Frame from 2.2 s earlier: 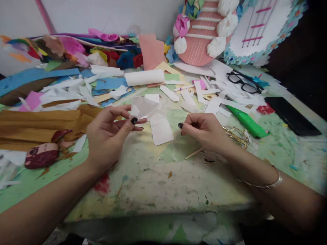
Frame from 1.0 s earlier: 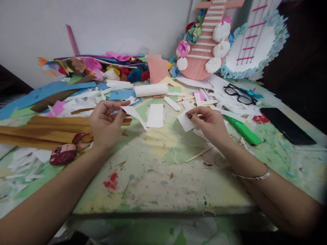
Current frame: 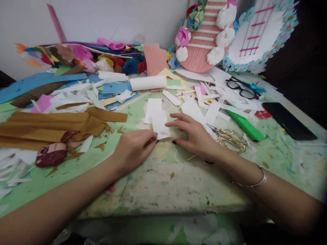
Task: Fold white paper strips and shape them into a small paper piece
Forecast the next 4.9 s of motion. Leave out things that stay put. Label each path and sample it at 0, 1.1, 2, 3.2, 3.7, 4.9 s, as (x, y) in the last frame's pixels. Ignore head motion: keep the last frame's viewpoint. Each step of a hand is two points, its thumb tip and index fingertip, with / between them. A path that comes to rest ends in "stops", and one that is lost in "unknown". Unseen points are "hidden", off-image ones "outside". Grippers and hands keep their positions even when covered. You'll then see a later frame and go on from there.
white paper strip: (160, 125) (163, 134) (162, 134) (159, 142) (150, 143) (157, 145)
gold-handled scissors: (228, 137) (228, 137) (228, 137) (228, 137) (226, 128) (224, 102)
left hand: (155, 140)/(156, 141) (158, 148)/(161, 149) (157, 140)/(159, 132) (156, 129)/(159, 124) (148, 125)/(151, 128) (151, 132)/(157, 128)
right hand: (176, 139)/(166, 125) (175, 147)/(172, 150) (174, 138)/(171, 135) (229, 132)/(227, 126) (227, 130)/(225, 126) (215, 117)/(221, 95)

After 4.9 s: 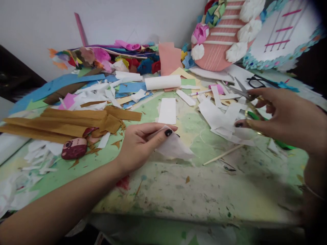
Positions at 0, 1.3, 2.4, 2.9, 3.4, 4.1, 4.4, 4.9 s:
white paper strip: (175, 146) (175, 146) (174, 147) (163, 133) (173, 135) (183, 129) (182, 133) (178, 137)
gold-handled scissors: (251, 102) (199, 140) (198, 143) (236, 112) (244, 126) (249, 129) stops
left hand: (170, 132)/(175, 129) (171, 133)/(178, 128) (163, 132)/(177, 129) (157, 115)/(159, 112) (178, 152)/(180, 145) (174, 143)/(180, 145) (176, 149)/(179, 152) (177, 158)/(182, 159)
right hand: (237, 118)/(245, 95) (197, 150)/(194, 128) (198, 153)/(193, 131) (227, 119)/(234, 105) (237, 117)/(247, 114) (191, 143)/(186, 146) (194, 145)/(188, 148) (196, 148)/(191, 152)

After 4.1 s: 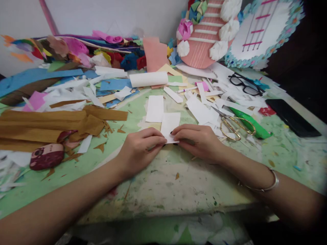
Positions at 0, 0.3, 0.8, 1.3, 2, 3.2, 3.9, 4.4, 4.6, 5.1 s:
white paper strip: (170, 127) (170, 131) (167, 135) (167, 135) (167, 132) (168, 132) (167, 131) (167, 130) (166, 130) (166, 133)
left hand: (162, 141)/(168, 143) (165, 147)/(168, 150) (166, 156)/(170, 157) (163, 149)/(169, 154) (166, 147)/(172, 149) (168, 145)/(171, 148) (167, 145)/(171, 146) (167, 146)/(169, 146) (168, 146)/(168, 147) (164, 157)/(170, 150)
right hand: (179, 140)/(174, 143) (182, 142)/(176, 145) (184, 145)/(179, 148) (182, 145)/(177, 149) (180, 149)/(177, 152) (178, 145)/(176, 146) stops

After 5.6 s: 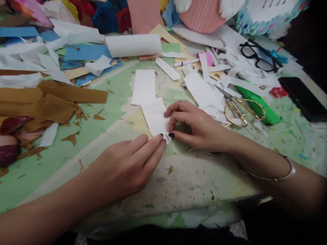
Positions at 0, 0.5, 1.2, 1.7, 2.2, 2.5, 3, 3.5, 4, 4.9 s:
left hand: (149, 157)/(165, 144) (148, 152)/(162, 140) (161, 137)/(165, 133) (160, 134)/(166, 130) (159, 132)/(163, 128) (168, 147)/(165, 135) (157, 143)/(161, 148) (154, 146)/(161, 149) (160, 143)/(166, 141) (160, 142)/(163, 133)
right hand: (175, 133)/(171, 134) (174, 133)/(171, 134) (174, 134)/(171, 134) (174, 139)/(169, 135) (168, 140)/(165, 141) (168, 140)/(168, 143) (178, 141)/(176, 144) (179, 143)/(174, 148) (176, 142)/(169, 148) (172, 142)/(170, 140)

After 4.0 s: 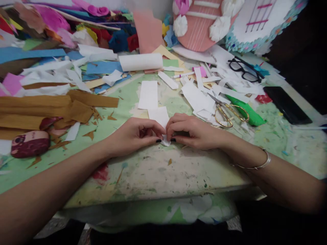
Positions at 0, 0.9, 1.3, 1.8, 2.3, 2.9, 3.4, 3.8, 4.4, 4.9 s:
left hand: (161, 138)/(166, 137) (162, 138)/(164, 131) (161, 137)/(161, 138) (152, 152)/(162, 143) (150, 159)/(163, 143) (151, 162)/(164, 146) (152, 162)/(164, 147) (152, 162)/(164, 147) (152, 162)/(164, 148) (165, 164)/(168, 142)
right hand: (175, 138)/(169, 143) (171, 138)/(169, 137) (171, 137)/(170, 137) (170, 136)/(170, 136) (172, 137)/(169, 136) (171, 137)/(168, 136) (170, 136)/(169, 136) stops

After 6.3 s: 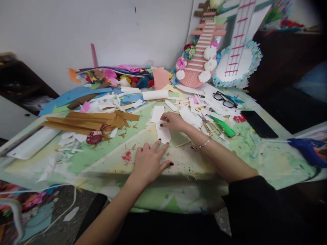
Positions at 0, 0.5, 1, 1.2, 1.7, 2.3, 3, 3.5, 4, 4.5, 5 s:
white paper strip: (163, 133) (165, 131) (158, 126) (158, 130) (157, 135) stops
left hand: (169, 160)/(169, 144) (165, 153)/(159, 139) (156, 140)/(153, 133) (159, 141)/(161, 138) (155, 144)/(158, 145) (154, 145)/(157, 147) (156, 142)/(157, 144) (157, 142)/(157, 143) (157, 142)/(157, 144) (156, 142)/(156, 142) (159, 154)/(159, 146)
right hand: (163, 126)/(162, 122) (165, 120)/(163, 118) (172, 131)/(166, 126) (167, 137)/(164, 137) (166, 141)/(164, 144) (165, 140)/(160, 146) (163, 142)/(158, 139) (164, 142)/(160, 139) (164, 141)/(161, 142) stops

